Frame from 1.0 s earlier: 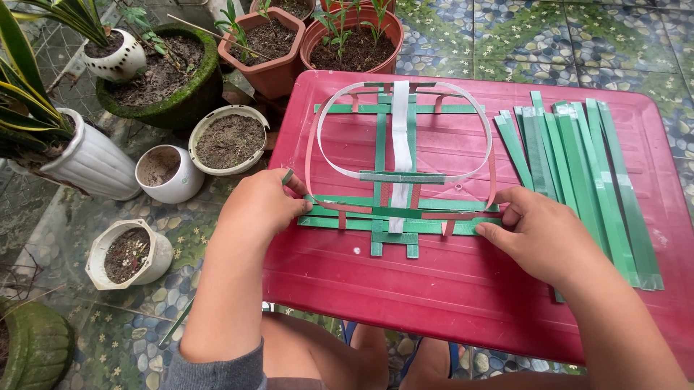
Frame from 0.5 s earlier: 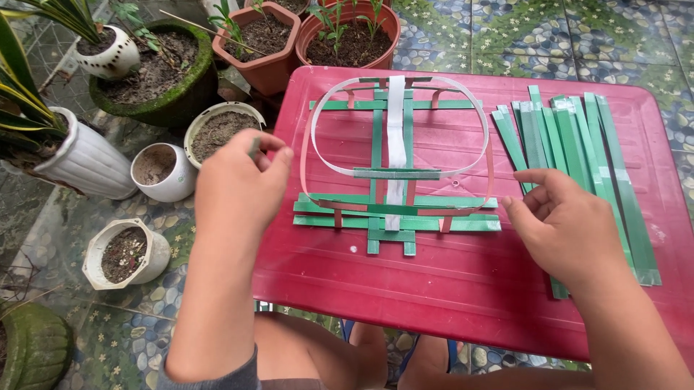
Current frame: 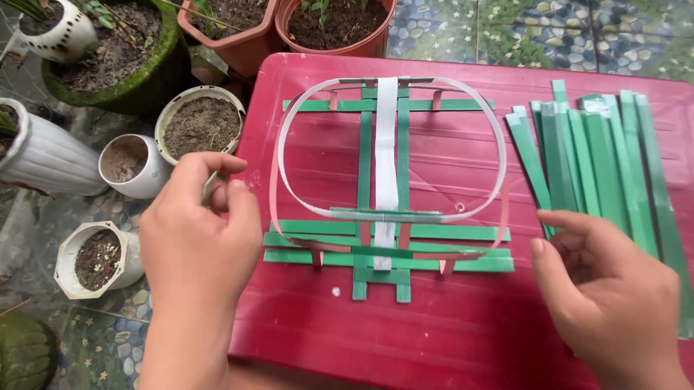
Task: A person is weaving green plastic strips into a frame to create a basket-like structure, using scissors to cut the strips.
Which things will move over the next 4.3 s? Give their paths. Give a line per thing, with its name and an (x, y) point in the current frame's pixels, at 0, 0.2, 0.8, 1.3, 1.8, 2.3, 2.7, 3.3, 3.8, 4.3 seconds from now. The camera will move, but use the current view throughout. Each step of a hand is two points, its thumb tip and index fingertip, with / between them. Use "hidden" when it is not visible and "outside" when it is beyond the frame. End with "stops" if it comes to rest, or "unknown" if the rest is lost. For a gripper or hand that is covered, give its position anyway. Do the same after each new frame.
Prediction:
green plastic strip: (210, 186) (196, 193) (212, 201) (235, 217) (241, 220) (202, 210) (157, 229) (61, 269) (56, 258) (134, 228)
left hand: (233, 191)/(239, 175) (227, 184)/(233, 169) (232, 208)/(246, 199) (265, 228)/(270, 223) (274, 231)/(274, 236) (217, 221)/(226, 207) unknown
right hand: (541, 242)/(544, 221) (525, 255)/(526, 222) (520, 255)/(521, 225) (497, 270)/(486, 272) (490, 272)/(473, 262) (521, 252)/(525, 221) (543, 240)/(536, 232) (360, 354)/(354, 307) (322, 362)/(329, 286) (309, 349)/(328, 270)

